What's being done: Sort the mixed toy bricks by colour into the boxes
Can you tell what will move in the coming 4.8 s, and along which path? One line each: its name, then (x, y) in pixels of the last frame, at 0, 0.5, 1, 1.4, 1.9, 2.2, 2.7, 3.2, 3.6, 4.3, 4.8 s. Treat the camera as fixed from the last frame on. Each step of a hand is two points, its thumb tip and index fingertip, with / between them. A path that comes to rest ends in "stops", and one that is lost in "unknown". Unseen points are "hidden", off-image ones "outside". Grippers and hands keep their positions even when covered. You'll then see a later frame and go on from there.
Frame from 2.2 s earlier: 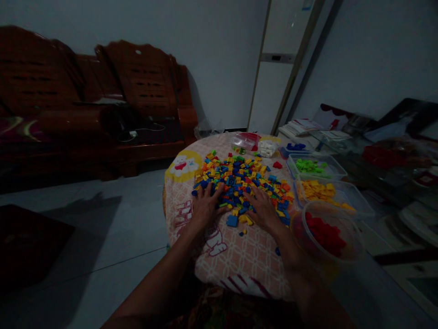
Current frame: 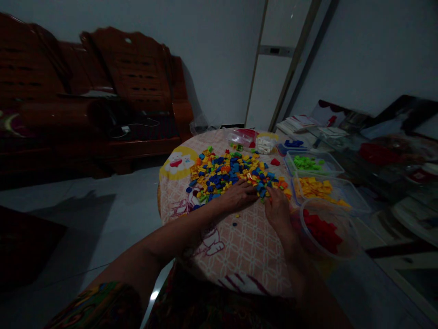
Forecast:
left hand: (255, 203)/(258, 202) (233, 179)/(236, 171) (206, 196)/(200, 184) (223, 180)/(217, 170) (238, 167)/(239, 156) (232, 163)/(235, 158) (218, 158)/(218, 154) (212, 153)/(213, 151) (212, 160)/(212, 157) stops
right hand: (267, 198)/(264, 187) (265, 205)/(267, 190) (259, 210)/(267, 195) (249, 192)/(250, 181) (257, 185)/(252, 178) (269, 186)/(264, 180) (256, 188)/(251, 187) (261, 185)/(256, 182) (311, 180)/(305, 174) (290, 193)/(287, 195) (288, 194)/(284, 193)

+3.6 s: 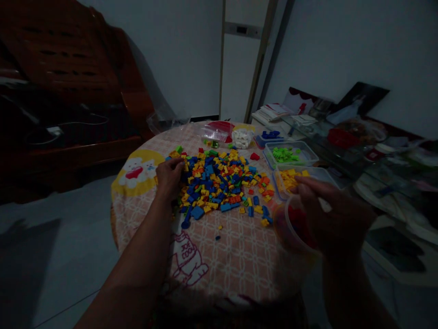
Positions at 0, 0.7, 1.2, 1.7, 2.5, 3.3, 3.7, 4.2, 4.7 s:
right hand: (298, 185)/(290, 177) (273, 191)/(270, 193) (271, 192)/(268, 190) (300, 175)/(300, 179) (265, 178)/(262, 179) (281, 167)/(283, 170) (311, 173)/(311, 172) (266, 177)/(263, 179) (258, 182)/(257, 180)

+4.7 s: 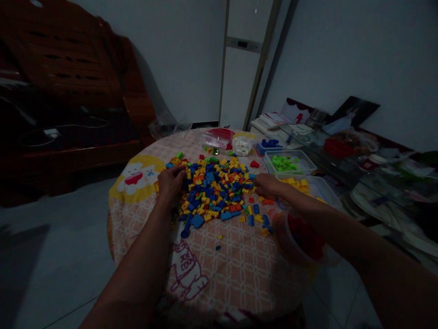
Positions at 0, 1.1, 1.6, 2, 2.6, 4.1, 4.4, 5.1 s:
left hand: (184, 172)/(185, 167) (184, 173)/(185, 168) (186, 162)/(189, 163) (197, 167)/(199, 165) (201, 170)/(203, 168) (252, 169)/(254, 167) (262, 145)/(259, 134) (222, 176)/(225, 177)
right hand: (258, 190)/(256, 188) (286, 193)/(287, 195) (293, 212)/(285, 203) (292, 208)/(283, 197) (261, 198)/(264, 204) (260, 199)/(261, 201) (260, 199)/(260, 200) (260, 201)/(257, 195)

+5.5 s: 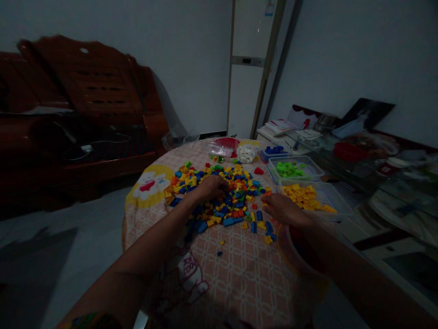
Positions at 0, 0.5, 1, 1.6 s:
left hand: (222, 193)/(228, 191) (232, 186)/(233, 185) unknown

